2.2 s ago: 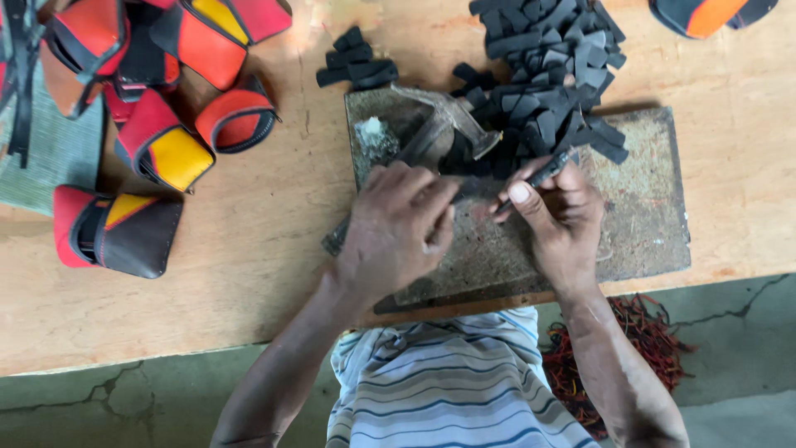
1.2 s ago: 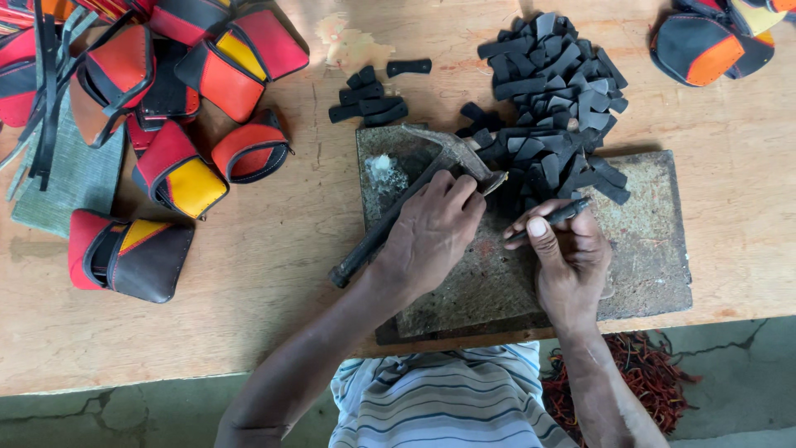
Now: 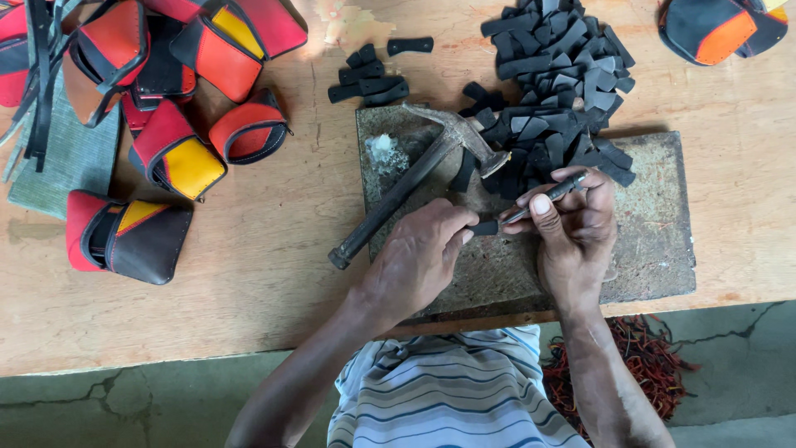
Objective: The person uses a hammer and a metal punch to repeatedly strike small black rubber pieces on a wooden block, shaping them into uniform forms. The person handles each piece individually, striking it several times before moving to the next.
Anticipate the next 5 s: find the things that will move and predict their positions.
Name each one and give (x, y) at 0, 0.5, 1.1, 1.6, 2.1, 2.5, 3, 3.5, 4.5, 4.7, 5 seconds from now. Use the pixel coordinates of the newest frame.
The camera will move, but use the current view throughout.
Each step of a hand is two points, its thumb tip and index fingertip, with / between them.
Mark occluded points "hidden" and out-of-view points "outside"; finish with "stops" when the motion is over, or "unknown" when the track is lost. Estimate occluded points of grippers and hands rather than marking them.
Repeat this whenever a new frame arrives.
metal hammer: (414, 174) (414, 174) (414, 174) (414, 174) (414, 174) (410, 171) (402, 158) (410, 222) (386, 209) (400, 177) (384, 220)
metal punch: (546, 198) (538, 196) (495, 210) (494, 211) (480, 220) (475, 220) (476, 219) hidden hidden (470, 211) (473, 213)
small black rubber piece: (480, 228) (471, 227) (466, 228) (464, 231) (457, 233) (456, 232) (457, 230) hidden hidden hidden hidden
left hand: (470, 234)/(473, 223) (462, 248)/(463, 182) (450, 259)/(454, 186) (424, 256)/(444, 184) (397, 222)/(418, 204) (407, 197)/(386, 174) (395, 179)/(395, 152) (391, 236)/(409, 188) (333, 225)/(325, 208) (306, 229)/(344, 228) (323, 239)/(338, 197)
right hand: (536, 199)/(558, 176) (530, 199)/(549, 177) (478, 220)/(489, 202) (476, 222)/(485, 205) (472, 231)/(469, 220) (467, 230)/(470, 217) (466, 227)/(467, 220) (465, 229)/(462, 215) (469, 228)/(456, 216) stops

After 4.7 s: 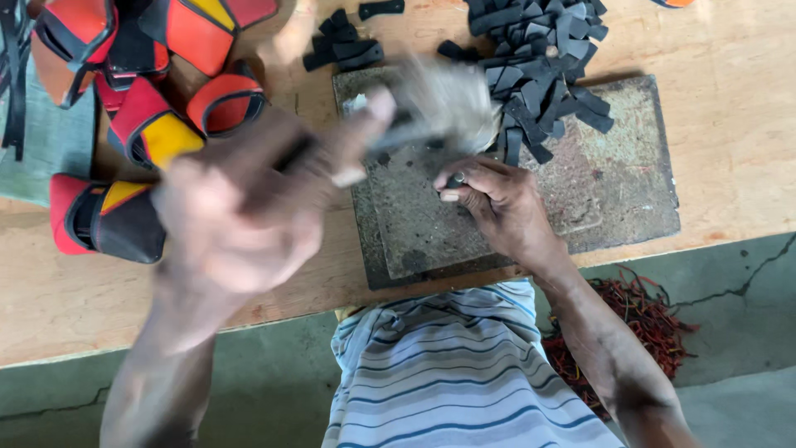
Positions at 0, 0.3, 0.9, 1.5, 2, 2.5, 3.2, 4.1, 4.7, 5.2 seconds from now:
metal hammer: (373, 137) (363, 183) (316, 85) (396, 119) (396, 144) stops
metal punch: (455, 180) (458, 182) (463, 191) (491, 167) (496, 158) (516, 167) (512, 165) (474, 175) (465, 179) (454, 187)
small black rubber piece: hidden hidden hidden (458, 194) (478, 189) (466, 189) (468, 179) (439, 195) (437, 198) (432, 201)
left hand: (285, 195)/(324, 194) (304, 206)/(316, 166) (297, 152)/(313, 97) (387, 155)/(384, 117) (454, 187)/(443, 146) (456, 186)/(460, 190) (456, 177)/(458, 193) (440, 221)/(434, 150) (370, 216)/(355, 161) (395, 179)/(365, 148)
right hand: (455, 196)/(445, 188) (455, 196)/(442, 188) (464, 197)/(452, 193) (475, 180)/(471, 176) (519, 145)/(498, 142) (498, 174)/(506, 163) (491, 172)/(501, 162) (452, 190)/(458, 176) (447, 195)/(450, 182) (457, 202)/(438, 186)

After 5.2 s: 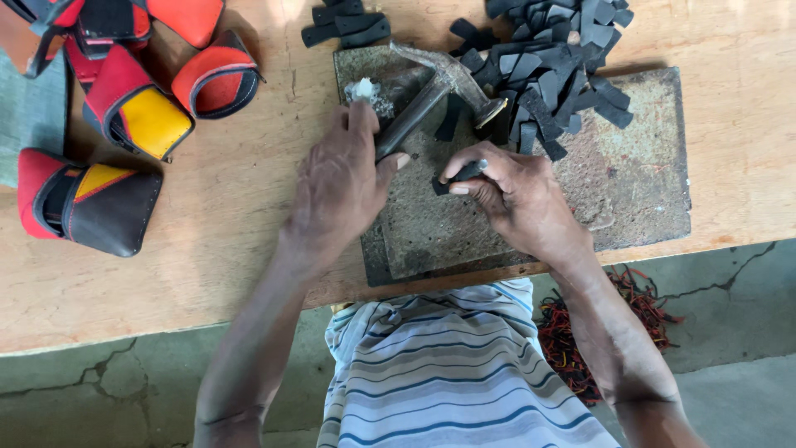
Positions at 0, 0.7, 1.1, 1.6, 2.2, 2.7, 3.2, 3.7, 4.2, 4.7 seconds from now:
metal hammer: (402, 127) (377, 124) (342, 115) (360, 113) (363, 125) (363, 137) (381, 181) (384, 168) (310, 124) (395, 83)
metal punch: (468, 172) (463, 168) (466, 165) (468, 161) (460, 173) (463, 164) (464, 168) (466, 172) (467, 175) (483, 158)
left hand: (401, 159)/(371, 123) (350, 166)/(357, 97) (304, 174)/(292, 106) (336, 163)/(326, 89) (338, 171)/(333, 103) (341, 179)/(341, 110) (365, 207)/(389, 149) (328, 182)/(363, 145) (277, 188)/(295, 124) (378, 120)/(383, 87)
right hand: (469, 188)/(451, 170) (469, 182)/(452, 173) (470, 179)/(457, 172) (471, 179)/(457, 174) (465, 185)/(448, 177) (453, 183)/(453, 168) (458, 191)/(441, 178) (472, 180)/(449, 177) (469, 183)/(457, 176) (461, 181)/(459, 170)

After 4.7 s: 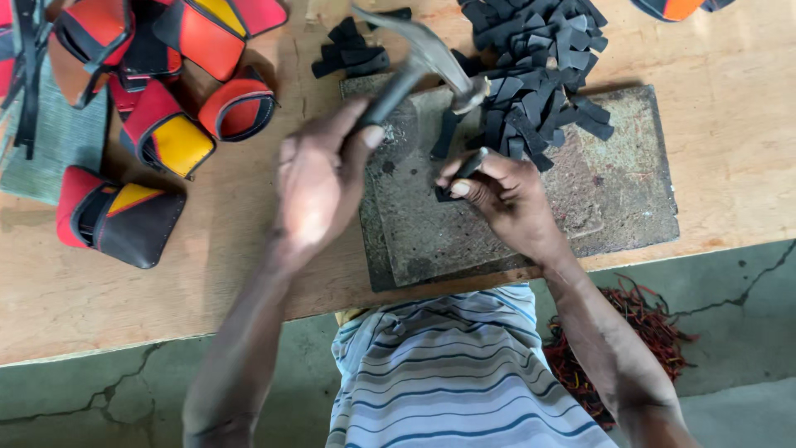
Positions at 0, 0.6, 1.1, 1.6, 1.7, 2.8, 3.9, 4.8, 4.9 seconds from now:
metal hammer: (386, 102) (405, 145) stops
metal punch: (468, 167) (496, 141) (504, 155) (498, 171) (504, 169) (513, 165) (470, 178) (490, 161) (487, 162)
small black rubber piece: (445, 193) (461, 179) (461, 196) hidden hidden (371, 53) stops
small black rubber piece: (444, 136) (444, 136) (444, 136) (444, 136) (444, 136) (467, 191) (444, 194) (460, 196) (458, 195)
left hand: (372, 135)/(375, 106) (475, 205)/(459, 153) (453, 195)/(461, 172) (392, 50)/(407, 30) (402, 54)/(402, 29) (452, 210)/(465, 160) (409, 221)/(409, 195) (427, 225)/(431, 180) (432, 226)/(431, 179)
right hand: (449, 188)/(447, 178) (497, 143)/(489, 135) (488, 153)/(511, 153) (486, 179)/(495, 169) (490, 175)/(501, 164) (501, 170)/(512, 155) (455, 189)/(464, 167) (478, 170)/(479, 160) (478, 171)/(479, 160)

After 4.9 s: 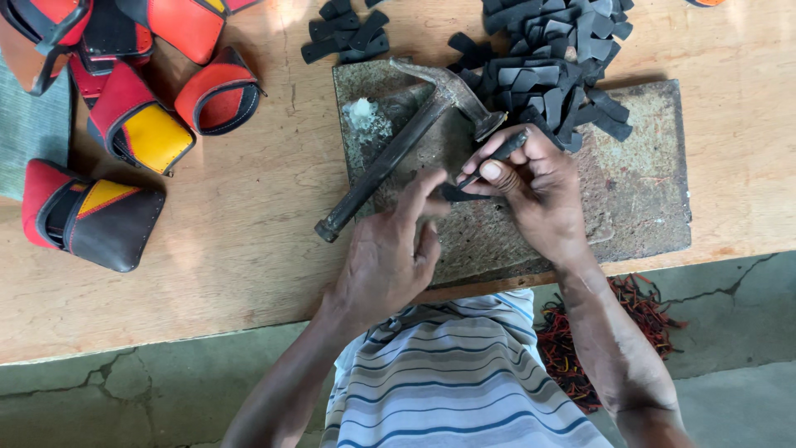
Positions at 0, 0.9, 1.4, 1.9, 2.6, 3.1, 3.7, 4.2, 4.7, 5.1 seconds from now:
metal hammer: (403, 137) (403, 137) (403, 137) (403, 137) (406, 134) (393, 125) (371, 135) (373, 171) (389, 191) (385, 197)
metal punch: (495, 157) (478, 172) (486, 170) (475, 175) (470, 173) (476, 173) (466, 169) (464, 175) (471, 172) (476, 169)
small black rubber piece: (463, 193) (454, 192) (456, 193) (449, 191) (449, 190) (448, 188) (446, 187) (445, 189) (448, 191) (451, 193)
left hand: (433, 225)/(435, 175) (420, 205)/(418, 152) (423, 210)/(416, 153) (417, 210)/(414, 157) (393, 166)/(372, 127) (387, 160)/(374, 153) (353, 177)/(343, 129) (356, 204)/(352, 153) (347, 196)/(373, 148) (332, 208)/(328, 187)
right hand: (484, 165)/(486, 155) (460, 184)/(464, 169) (467, 180)/(471, 166) (460, 189)/(461, 173) (454, 185)/(456, 174) (457, 180)/(458, 174) (455, 183)/(449, 175) (459, 183)/(448, 181) (464, 184)/(461, 171) (465, 186)/(452, 173)

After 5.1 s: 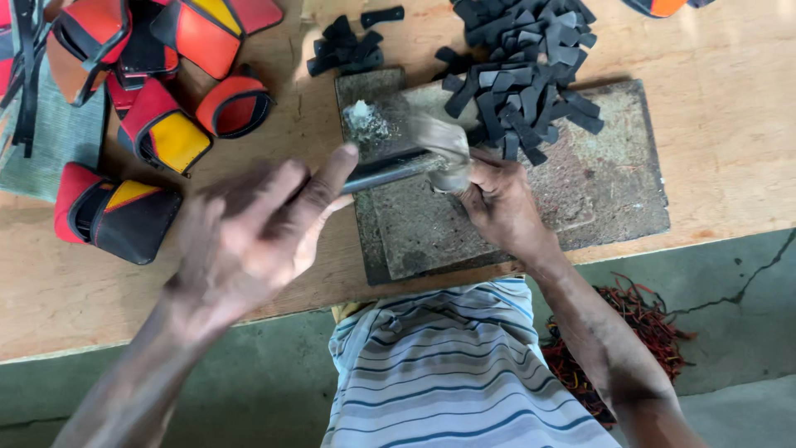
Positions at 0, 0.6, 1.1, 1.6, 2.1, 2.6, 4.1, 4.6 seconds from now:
metal hammer: (369, 174) (360, 105) (394, 129) stops
metal punch: (460, 165) (467, 161) (500, 150) (494, 158) (473, 157) (514, 151) (462, 174) (456, 175)
small black rubber piece: (438, 187) (442, 189) (461, 187) (404, 162) (386, 154) (435, 179) (428, 194) (428, 195)
left hand: (324, 185)/(319, 164) (353, 137)/(340, 108) (446, 181)/(447, 170) (406, 153)/(406, 152) (372, 155)/(375, 142) (435, 202)/(435, 181) (432, 213)/(424, 183) (327, 185)/(324, 169)
right hand: (453, 182)/(439, 169) (447, 181)/(446, 174) (488, 152)/(490, 144) (484, 170)/(481, 171) (464, 165)/(448, 163) (498, 159)/(498, 152) (446, 184)/(448, 174) (438, 190)/(440, 181)

